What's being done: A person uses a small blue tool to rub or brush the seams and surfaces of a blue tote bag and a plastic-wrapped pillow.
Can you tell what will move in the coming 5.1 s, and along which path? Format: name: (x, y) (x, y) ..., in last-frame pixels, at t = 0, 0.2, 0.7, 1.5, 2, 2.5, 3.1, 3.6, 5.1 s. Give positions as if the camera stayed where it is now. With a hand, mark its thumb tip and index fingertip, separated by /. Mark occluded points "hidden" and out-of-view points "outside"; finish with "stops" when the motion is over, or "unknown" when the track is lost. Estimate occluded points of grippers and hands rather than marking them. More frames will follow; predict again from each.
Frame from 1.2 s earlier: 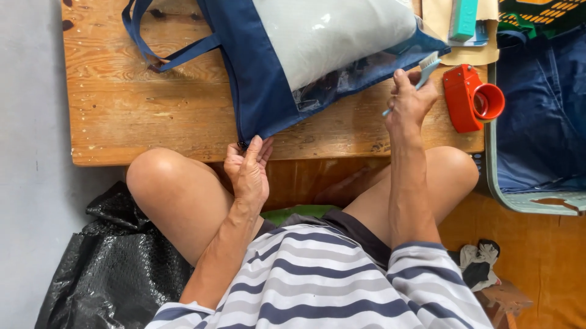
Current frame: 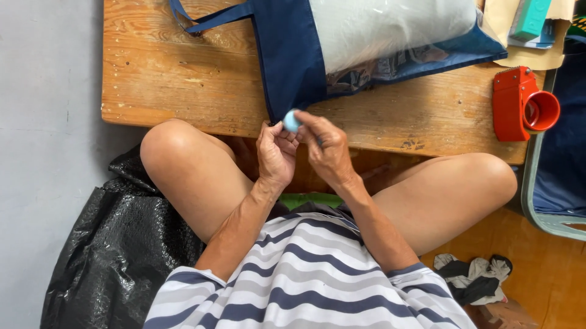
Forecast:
light blue brush: (297, 125) (314, 111) (293, 121) (330, 101) (305, 113) (345, 100) (317, 111) (321, 111) (343, 116)
blue tote bag with white pillow: (362, 32) (366, 27) (350, 31) (351, 30) (347, 29) (343, 35) (335, 35) (331, 38) (326, 36)
left hand: (280, 122)/(277, 129) (279, 122)/(278, 128) (267, 112)/(270, 118) (288, 111)/(299, 116) (292, 108)/(302, 107) (286, 109)/(303, 108) (292, 107)/(303, 122) (303, 104)/(318, 111) (310, 103)/(324, 111)
right hand: (297, 125)/(293, 111) (319, 116)/(315, 99) (298, 126)/(294, 108) (332, 109)/(331, 90) (308, 121)/(305, 102) (348, 108)/(348, 89) (319, 119)/(318, 101) (322, 118)/(321, 99) (346, 126)/(348, 108)

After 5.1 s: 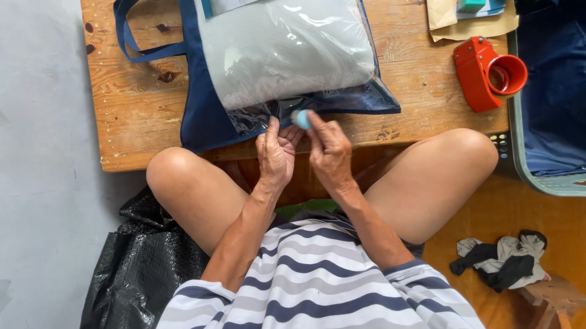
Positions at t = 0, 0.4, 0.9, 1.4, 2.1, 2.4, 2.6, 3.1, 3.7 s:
light blue brush: (305, 122) (300, 125) (330, 114) (352, 111) (340, 120) (338, 122) (371, 115) (391, 119) (390, 129)
left hand: (276, 116)/(291, 121) (286, 115)/(300, 123) (284, 113)/(303, 112) (307, 105)/(319, 102) (322, 109)/(332, 109) (318, 111)/(331, 113) (326, 102)/(344, 102) (355, 113)/(367, 114) (346, 113)/(364, 116)
right hand: (311, 130)/(308, 114) (305, 135)/(301, 117) (336, 124)/(335, 107) (356, 118)/(357, 100) (344, 130)/(345, 112) (338, 132)/(340, 113) (372, 124)/(376, 106) (391, 127)/(395, 110) (391, 136)/(391, 116)

